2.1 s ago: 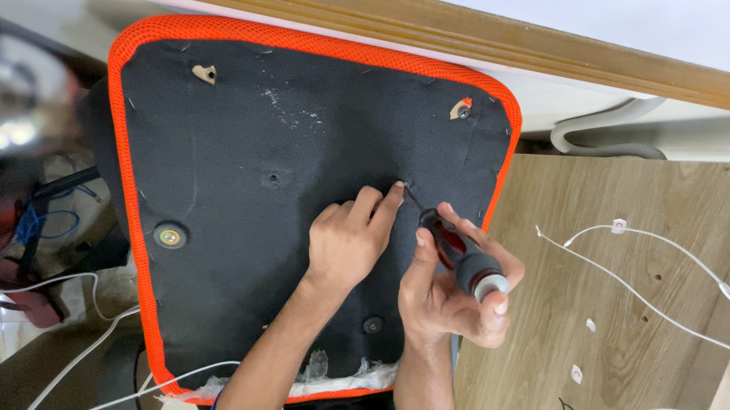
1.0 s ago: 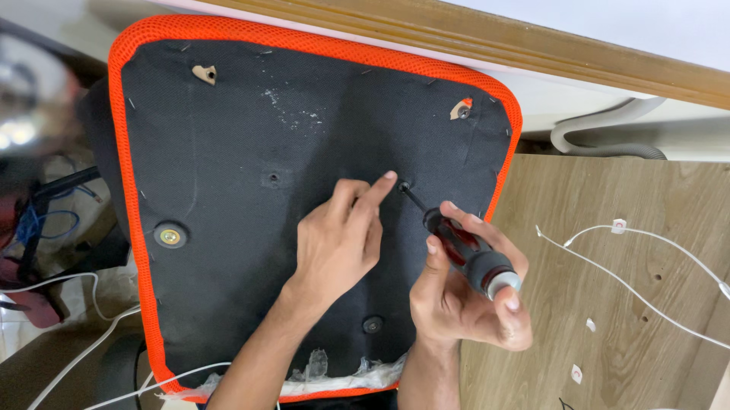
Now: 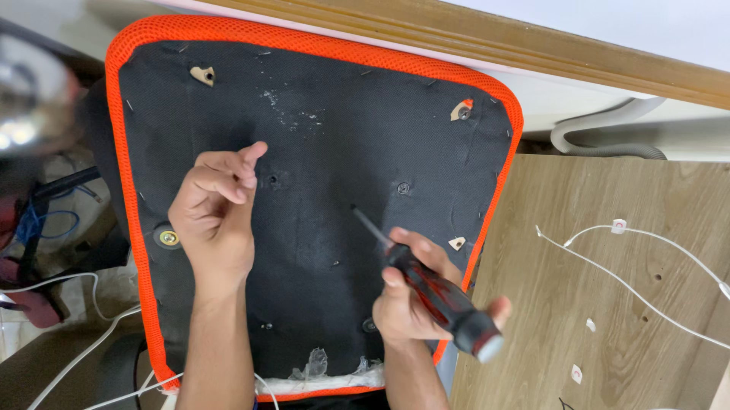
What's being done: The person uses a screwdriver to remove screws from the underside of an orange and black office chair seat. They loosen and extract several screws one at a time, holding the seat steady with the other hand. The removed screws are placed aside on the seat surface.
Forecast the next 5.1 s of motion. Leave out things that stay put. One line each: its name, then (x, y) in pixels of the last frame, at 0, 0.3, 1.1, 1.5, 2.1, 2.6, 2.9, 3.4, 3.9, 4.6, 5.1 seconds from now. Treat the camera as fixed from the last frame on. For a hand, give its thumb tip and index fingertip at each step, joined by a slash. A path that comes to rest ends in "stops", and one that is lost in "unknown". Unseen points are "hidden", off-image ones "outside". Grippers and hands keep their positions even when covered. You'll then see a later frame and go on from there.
red and black screwdriver: (428, 287) (399, 276) (413, 286) (415, 283) (401, 291) (418, 275) stops
left hand: (253, 174)/(243, 194) (265, 171)/(281, 175) (271, 185)/(275, 178) (272, 187)/(276, 181) (263, 188)/(278, 182) (266, 200)/(267, 179) (265, 187)/(278, 179) (281, 195)/(282, 183) (281, 191)/(268, 176) (281, 197)/(275, 184) (271, 185)/(279, 181)
right hand: (392, 269)/(502, 297) (359, 256)/(446, 272) (362, 257)/(384, 220) (362, 246)/(401, 212) (351, 241)/(393, 215) (366, 235)/(404, 205) (363, 237)/(392, 211) (363, 234)/(391, 209) stops

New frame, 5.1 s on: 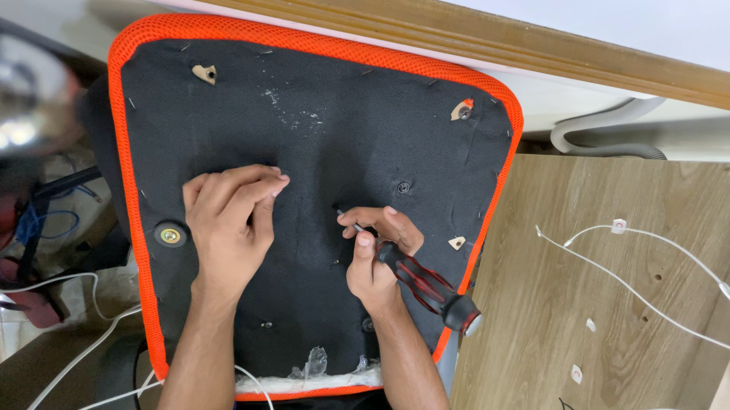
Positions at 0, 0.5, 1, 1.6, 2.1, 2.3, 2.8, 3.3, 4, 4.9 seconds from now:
left hand: (273, 184)/(281, 180) (272, 190)/(280, 180) (276, 181)/(278, 173) (275, 194)/(279, 185) (273, 183)/(279, 179) (278, 194)/(274, 183) (272, 182)/(276, 171) (281, 193)/(260, 164) (279, 185)/(270, 164) (277, 191)/(272, 169)

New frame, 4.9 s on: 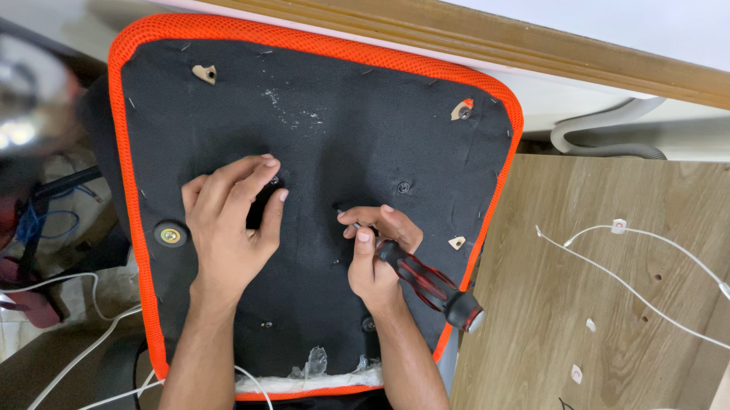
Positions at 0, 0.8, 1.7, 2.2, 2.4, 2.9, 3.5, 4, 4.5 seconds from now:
left hand: (277, 191)/(272, 168) (276, 186)/(268, 163) (262, 185)/(275, 164) (273, 183)/(277, 173) (271, 188)/(277, 176) stops

